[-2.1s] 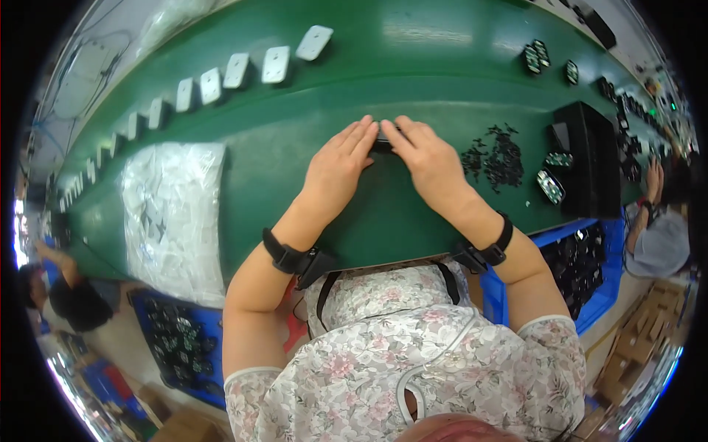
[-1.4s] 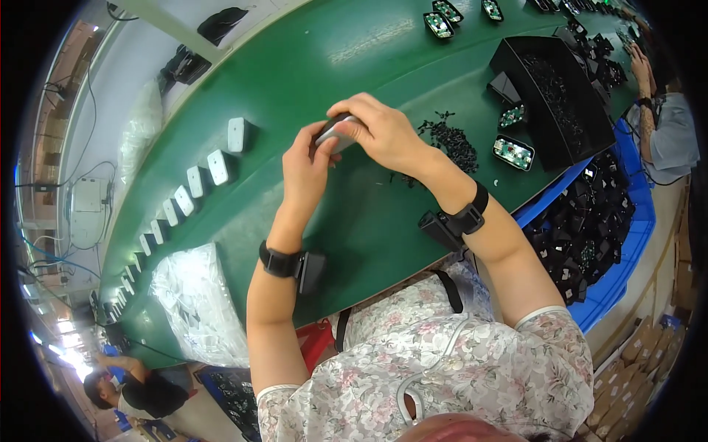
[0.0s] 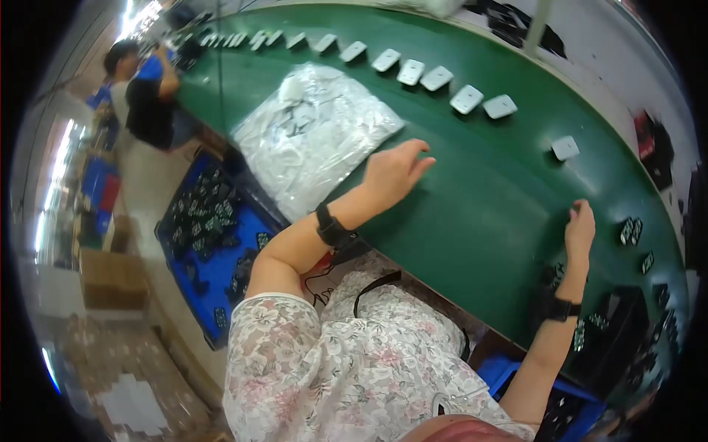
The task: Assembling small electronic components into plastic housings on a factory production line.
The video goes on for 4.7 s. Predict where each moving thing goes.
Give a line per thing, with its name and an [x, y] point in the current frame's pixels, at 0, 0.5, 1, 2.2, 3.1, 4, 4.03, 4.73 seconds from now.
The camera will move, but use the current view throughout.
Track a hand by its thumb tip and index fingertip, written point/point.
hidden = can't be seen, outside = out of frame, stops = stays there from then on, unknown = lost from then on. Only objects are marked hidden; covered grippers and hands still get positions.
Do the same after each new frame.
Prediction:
white plastic cover: hidden hidden [322, 86] [526, 204] [526, 204] [526, 203] [526, 203] [526, 213]
small black pin: [553, 203] [534, 199] [534, 198] [520, 207] stops
left hand: [430, 160]/[421, 148] [308, 120]/[304, 113] [340, 94]/[338, 89] [513, 209]/[517, 200] [514, 205]/[521, 204] [514, 207]/[518, 198] stops
right hand: [573, 209]/[575, 206] [541, 199]/[541, 200] [540, 198]/[539, 201] [526, 214]/[529, 218] [526, 211]/[524, 213] [522, 211]/[523, 216] [520, 211]/[522, 216] [521, 215]/[529, 215]

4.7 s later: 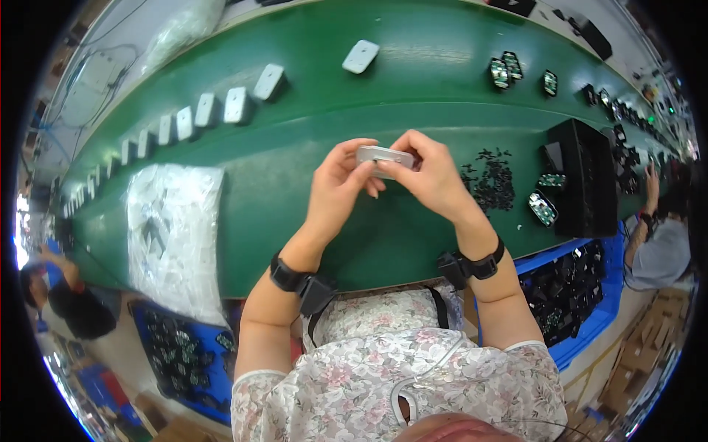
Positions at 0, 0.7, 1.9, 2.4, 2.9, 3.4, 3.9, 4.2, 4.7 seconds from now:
white plastic cover: [385, 159] [359, 169] hidden hidden [390, 61] [391, 57] [375, 60] stops
black housing with circuit board: [499, 73] [482, 61] [380, 170] [393, 166] [390, 66] [391, 62] [376, 65] stops
white plastic cover: hidden hidden hidden hidden hidden hidden hidden [171, 212] [219, 191]
small black pin: [376, 161] [354, 169] hidden hidden hidden hidden hidden hidden hidden
left hand: [370, 160]/[373, 145] [352, 168]/[340, 144] [354, 176]/[377, 155] [368, 184]/[370, 145] [381, 60]/[383, 70] [389, 72]/[366, 64] [163, 232]/[162, 225] [180, 223]/[167, 207] [147, 219]/[137, 217]
right hand: [384, 162]/[394, 155] [469, 67]/[485, 50] [399, 175]/[388, 152] [392, 161]/[383, 143] [474, 200]/[488, 163] [489, 179]/[491, 172] [492, 156]/[491, 151] [449, 159]/[451, 154] [436, 162]/[430, 151]

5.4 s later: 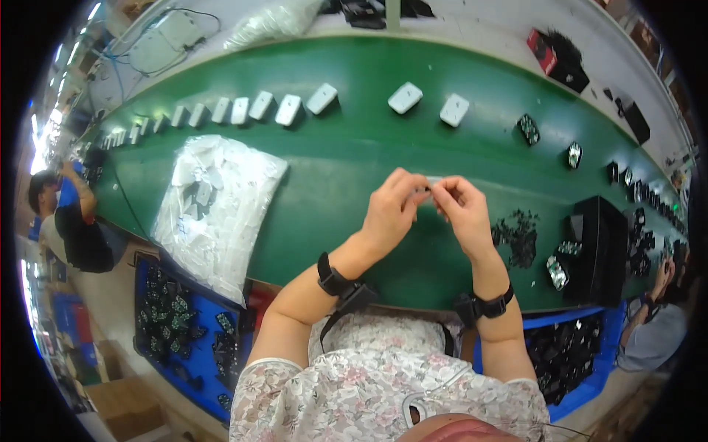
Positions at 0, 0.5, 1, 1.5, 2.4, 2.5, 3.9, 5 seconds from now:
white plastic cover: [431, 181] [426, 194] [432, 187] [426, 187] [402, 191] [402, 193] hidden [473, 133]
black housing with circuit board: [528, 129] [528, 129] [528, 129] [528, 129] [514, 125] [517, 121] [433, 205] [470, 136]
small black pin: [427, 189] [425, 192] [426, 195] [414, 192] [396, 187] [396, 189] hidden hidden
left hand: [421, 192]/[424, 185] [418, 199]/[420, 195] [421, 200]/[422, 183] [417, 196]/[416, 187] [388, 176]/[390, 173] [389, 176]/[391, 172] [403, 205]/[426, 191] [462, 131]/[458, 133]
right hand: [435, 185]/[433, 188] [437, 197]/[440, 196] [436, 197]/[442, 201] [427, 198]/[435, 199] [487, 126]/[500, 121] [499, 117]/[514, 113] [449, 215]/[441, 192] [508, 225]/[522, 201]

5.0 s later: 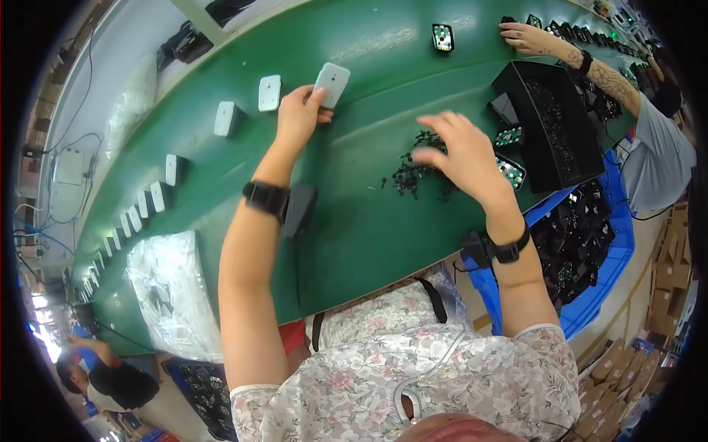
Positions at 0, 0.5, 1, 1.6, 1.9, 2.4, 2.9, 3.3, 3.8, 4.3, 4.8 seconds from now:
white plastic cover: [330, 85] [336, 68] [306, 82] stops
black housing with circuit board: [331, 90] [337, 74] [309, 86] stops
white plastic cover: hidden hidden hidden [157, 282] [214, 218] [304, 183] [305, 188] [303, 188] [309, 198] [307, 171] [313, 176]
small black pin: hidden hidden hidden [379, 160] [338, 155] [317, 173] [299, 189] [299, 187] [304, 192] [310, 179] hidden
left hand: [322, 89]/[323, 91] [335, 73]/[330, 87] [201, 228]/[192, 224] [162, 278]/[154, 280] [211, 221]/[199, 211] [303, 190]/[303, 185] [296, 193]/[296, 189] [297, 191]/[298, 186] [304, 198]/[300, 181] [304, 185]/[302, 167] [309, 190]/[306, 177]
right hand: [418, 155]/[421, 120] [433, 168]/[436, 160] [439, 137]/[437, 131] [391, 156]/[380, 153] [345, 158]/[338, 155] [313, 184]/[316, 184] [306, 190]/[310, 188] [305, 187]/[310, 187] [313, 188]/[319, 182] [320, 177]/[324, 175] [317, 183]/[324, 182]

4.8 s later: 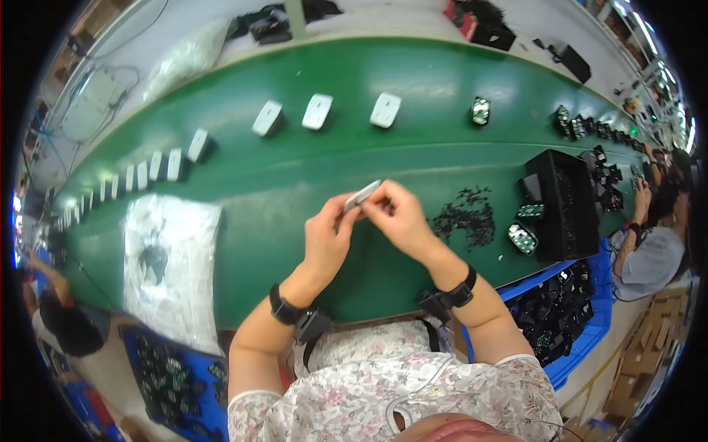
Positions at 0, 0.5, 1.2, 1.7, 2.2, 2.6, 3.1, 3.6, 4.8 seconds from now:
white plastic cover: [363, 196] [365, 201] [336, 192] [332, 204] [369, 200] hidden hidden hidden [398, 107]
black housing with circuit board: [480, 110] [480, 110] [480, 110] [453, 110] [427, 163] [361, 204] [361, 203] [379, 165] [398, 112]
small black pin: hidden hidden [332, 188] [330, 203] [367, 198] hidden hidden hidden hidden
left hand: [356, 208]/[357, 195] [353, 208]/[356, 198] [317, 188]/[319, 182] [345, 214]/[319, 175] [354, 207]/[360, 178] [338, 198]/[352, 176] [344, 212]/[357, 189] [369, 180]/[363, 157] [378, 231]/[371, 214]
right hand: [364, 203]/[370, 204] [365, 207]/[377, 200] [390, 138]/[403, 138] [447, 107]/[466, 97] [432, 173]/[433, 147] [381, 206]/[369, 184] [379, 207]/[365, 187] [421, 161]/[418, 145] [455, 195]/[461, 192]

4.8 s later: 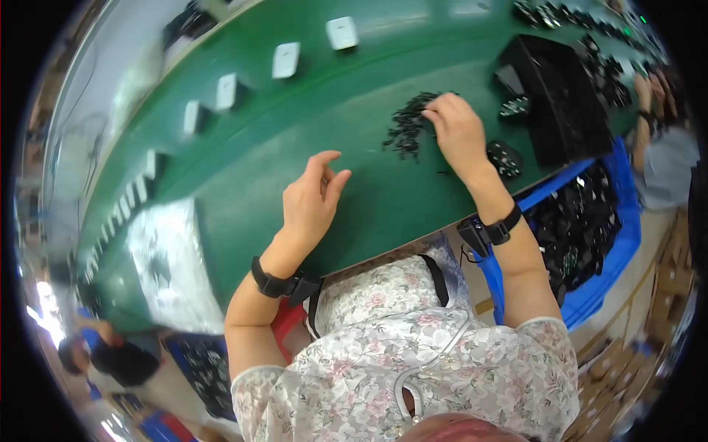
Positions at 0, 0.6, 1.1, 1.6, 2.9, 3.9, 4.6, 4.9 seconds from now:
white plastic cover: hidden hidden hidden hidden [247, 164] [318, 136] [319, 136] [327, 141]
small black pin: hidden hidden hidden hidden [322, 129] [322, 141] [318, 145] [307, 148]
left hand: [347, 171]/[335, 155] [162, 268]/[159, 262] [191, 290]/[179, 292] [214, 301]/[210, 301] [241, 183]/[232, 172] [315, 149]/[309, 134] [315, 150]/[309, 145] [319, 151]/[315, 145]
right hand: [431, 112]/[437, 108] [451, 97]/[449, 90] [429, 88]/[427, 85] [409, 97]/[407, 94] [331, 124]/[328, 121] [332, 139]/[338, 137] [327, 143]/[335, 135] [332, 142]/[336, 128]

